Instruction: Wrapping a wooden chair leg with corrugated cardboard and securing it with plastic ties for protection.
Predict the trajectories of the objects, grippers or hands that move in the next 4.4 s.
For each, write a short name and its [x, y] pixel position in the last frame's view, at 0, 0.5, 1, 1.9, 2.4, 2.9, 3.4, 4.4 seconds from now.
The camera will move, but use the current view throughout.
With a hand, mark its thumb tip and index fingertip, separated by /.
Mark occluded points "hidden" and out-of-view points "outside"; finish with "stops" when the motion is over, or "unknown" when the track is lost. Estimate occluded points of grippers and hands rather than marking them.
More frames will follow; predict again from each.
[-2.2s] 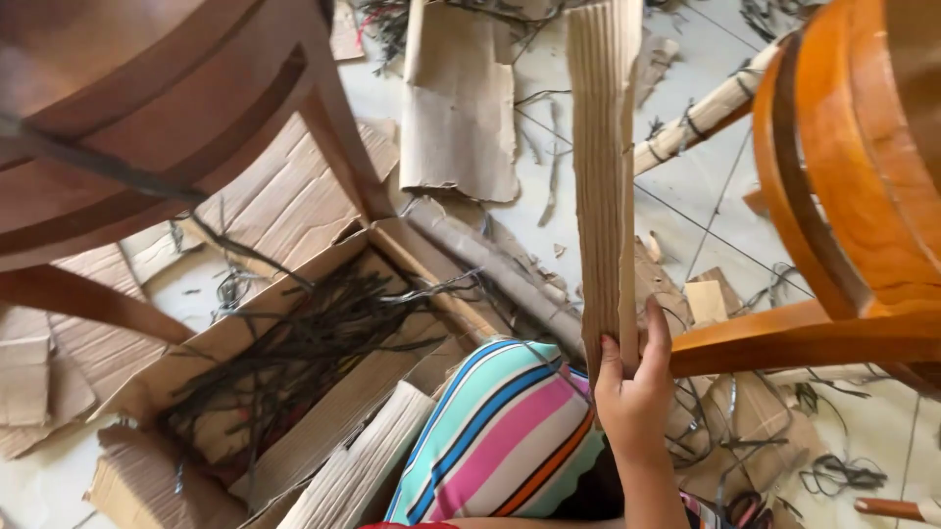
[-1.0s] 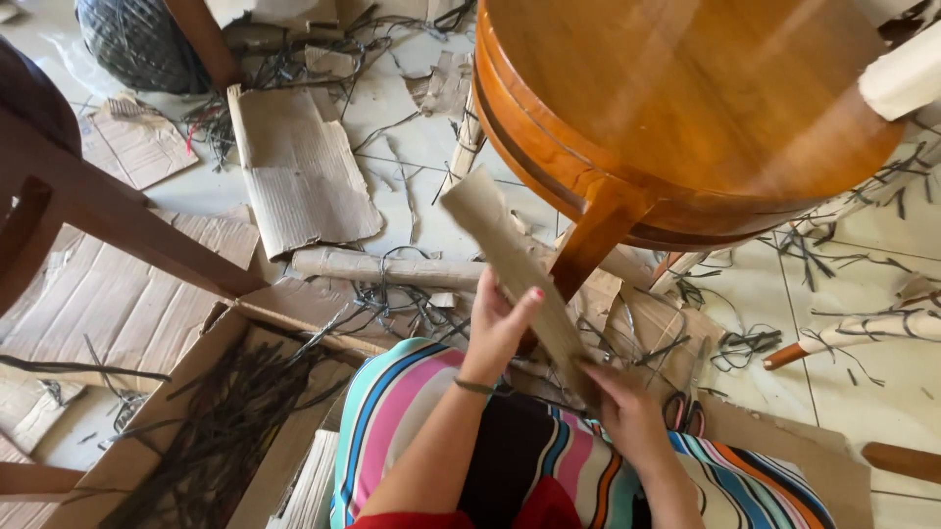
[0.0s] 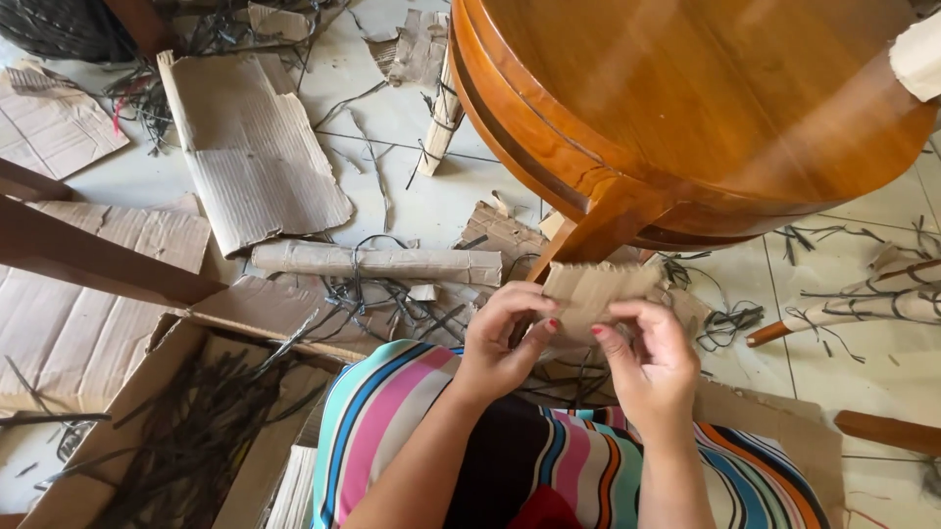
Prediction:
corrugated cardboard strip: [595, 298] [548, 303] [555, 275] [586, 302] [585, 307] [574, 310] stops
black plastic tie: hidden hidden hidden hidden hidden [543, 380] [654, 335] [644, 314]
left hand: [560, 324]/[553, 305] [539, 273]/[541, 273] [581, 287]/[554, 233] [591, 323]/[569, 242] [585, 329]/[567, 262] [578, 329]/[558, 253] [577, 328]/[558, 253] [570, 333]/[556, 274]
right hand: [595, 325]/[620, 307] [600, 282]/[609, 283] [598, 249]/[648, 256] [633, 309]/[638, 314] [531, 384]/[528, 367] [558, 375]/[559, 370] [675, 351]/[678, 334] [659, 335]/[660, 319]

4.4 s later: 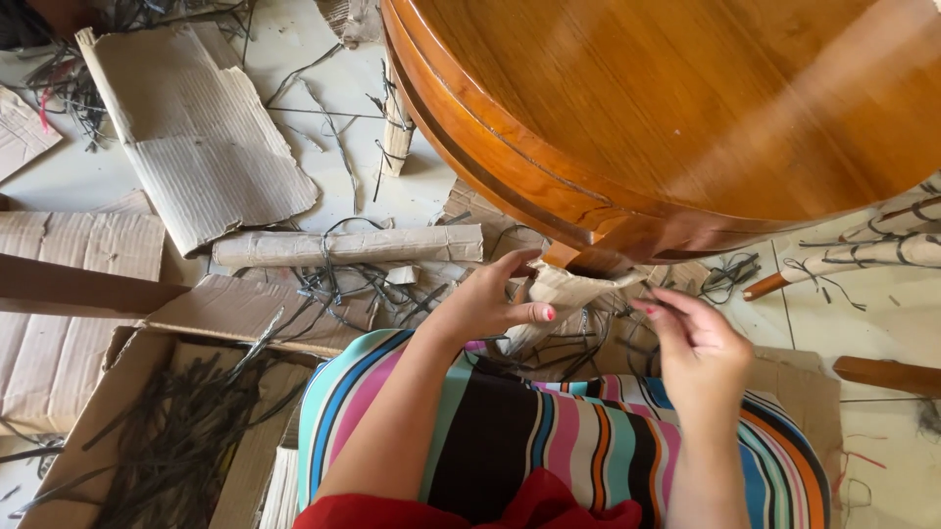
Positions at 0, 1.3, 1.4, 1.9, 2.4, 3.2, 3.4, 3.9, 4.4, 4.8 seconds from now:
corrugated cardboard strip: [562, 297] [558, 298] [557, 300] [557, 299] [561, 288] [545, 301] [543, 299] [540, 302] stops
black plastic tie: [635, 291] hidden hidden [477, 239] [563, 297] [541, 288] [537, 286] [525, 281] [478, 304] [480, 303]
left hand: [555, 317]/[540, 250] [568, 282]/[575, 223] [563, 278]/[565, 199] [506, 226]/[515, 218] [557, 301]/[547, 290] [529, 213]/[573, 227] [536, 210]/[564, 193] [545, 258]/[551, 243] [546, 261]/[543, 251] [531, 260]/[533, 253]
right hand: [652, 313]/[653, 296] [624, 281]/[622, 260] [629, 279]/[624, 260] [628, 273]/[644, 260] [602, 280]/[613, 301] [581, 264]/[612, 221] [578, 267]/[620, 201] [576, 264]/[633, 217] [572, 260]/[653, 227] [549, 253]/[635, 243]

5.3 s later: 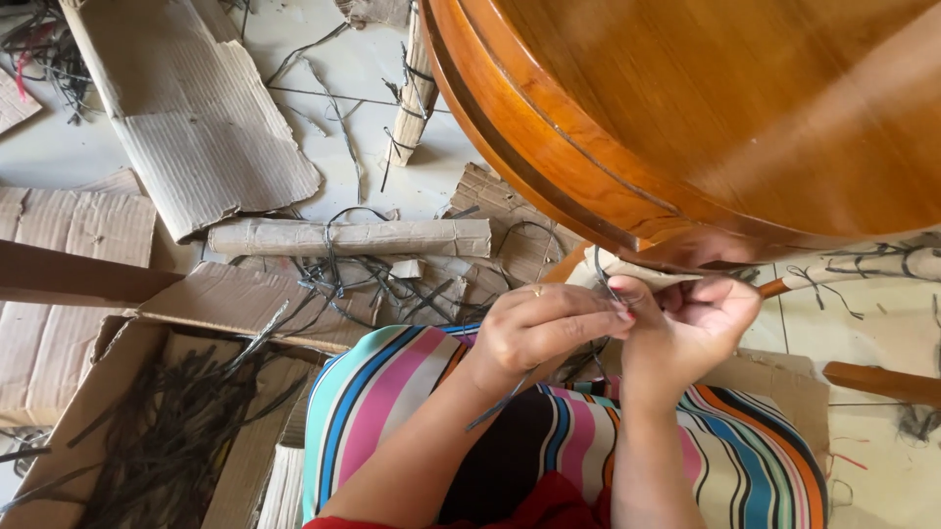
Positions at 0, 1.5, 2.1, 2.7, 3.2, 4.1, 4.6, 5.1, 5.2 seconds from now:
corrugated cardboard strip: [600, 273] [655, 263] stops
black plastic tie: [603, 288] [629, 303] [683, 299] [673, 294] [649, 305] [655, 307] [670, 291] [645, 283] [642, 282]
left hand: [608, 324]/[630, 327] [647, 305]/[647, 291] [646, 300]/[668, 294] [640, 307]/[660, 303] [627, 293]/[642, 304] [645, 313]/[646, 320] [645, 311]/[650, 321] [608, 298]/[611, 297] [607, 293]/[607, 295]
right hand: [616, 263]/[702, 296] [663, 337]/[664, 335] [683, 351]/[679, 352] [689, 335]/[710, 294] [690, 339]/[688, 325] [666, 308]/[655, 301] [680, 292]/[649, 311] [688, 259]/[653, 267] [684, 259]/[653, 256]

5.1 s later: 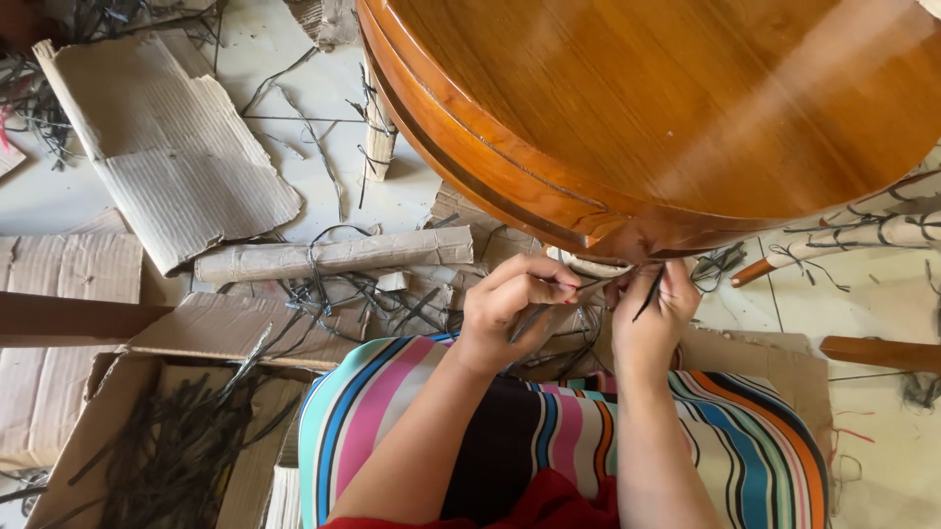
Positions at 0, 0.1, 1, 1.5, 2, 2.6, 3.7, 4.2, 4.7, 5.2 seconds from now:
black plastic tie: [610, 279] [609, 279] [599, 283] [601, 285] [620, 286] [605, 308] [603, 298] [609, 299] [621, 298] [629, 304]
left hand: [572, 298]/[573, 297] [570, 293]/[568, 296] [528, 334]/[513, 288] [577, 298]/[560, 286] [589, 313]/[593, 325] [574, 296]/[575, 302] [511, 297]/[508, 278] [588, 301]/[606, 306] [599, 296]/[616, 300] [609, 314]/[620, 293]
right hand: [654, 252]/[621, 262] [651, 252]/[622, 251] [679, 271]/[639, 294] [684, 273]/[642, 296] [692, 279]/[647, 303] [666, 324]/[632, 347] [608, 299]/[584, 294] [620, 315]/[604, 308] [633, 296]/[635, 291] [658, 385]/[640, 376]

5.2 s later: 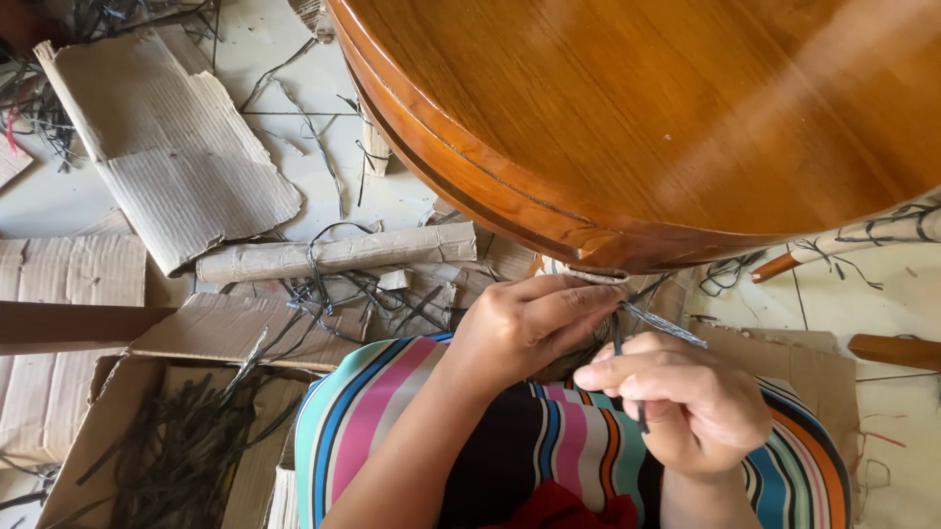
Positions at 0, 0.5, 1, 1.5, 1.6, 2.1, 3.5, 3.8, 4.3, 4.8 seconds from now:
black plastic tie: [623, 306] [595, 283] [595, 285] [601, 288] [597, 288] [603, 298] [619, 284] stops
left hand: [602, 316]/[614, 294] [596, 320]/[596, 313] [605, 302]/[599, 289] [582, 302]/[594, 280] [583, 302]/[588, 280] [603, 316]/[549, 242] [489, 376]/[460, 313] [488, 376]/[488, 378] [479, 349]/[473, 340] [490, 312]/[489, 281]
right hand: [647, 397]/[630, 386] [603, 330]/[622, 309] [628, 292]/[612, 309] [623, 278]/[600, 291] [626, 277]/[604, 292] [611, 305]/[609, 307] [636, 356]/[636, 340] [614, 375]/[608, 365] [580, 313]/[593, 305] [612, 301]/[611, 298]

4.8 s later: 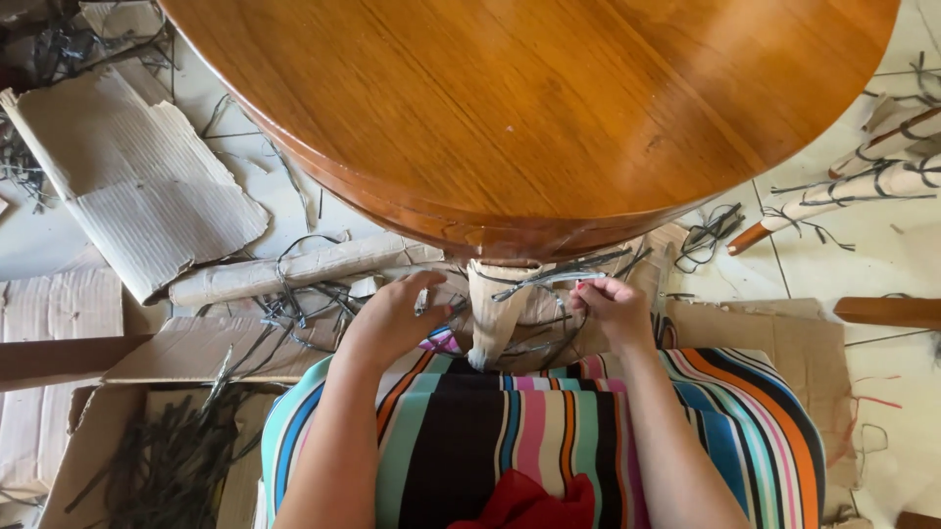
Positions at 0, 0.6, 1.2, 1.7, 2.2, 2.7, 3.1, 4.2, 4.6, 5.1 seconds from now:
black plastic tie: [566, 316] [557, 282] [562, 282] [522, 327] [490, 348] [501, 328] [510, 328] [488, 311] [488, 316] [492, 323]
left hand: [445, 312]/[445, 281] [467, 276]/[471, 253] [467, 268]/[475, 257] [413, 324]/[431, 333] [460, 383]/[452, 400] [473, 327]/[487, 328] [491, 327]/[496, 318] [460, 310]/[470, 294] [470, 329]/[479, 334] [490, 338]/[485, 344]
right hand: [578, 289]/[578, 286] [551, 279]/[553, 285] [561, 270]/[554, 273] [544, 310]/[541, 310] [495, 360]/[495, 343] [503, 354]/[495, 354] [513, 361]/[517, 351] [513, 329]/[498, 319] [518, 340]/[511, 332] [508, 346]/[509, 330]

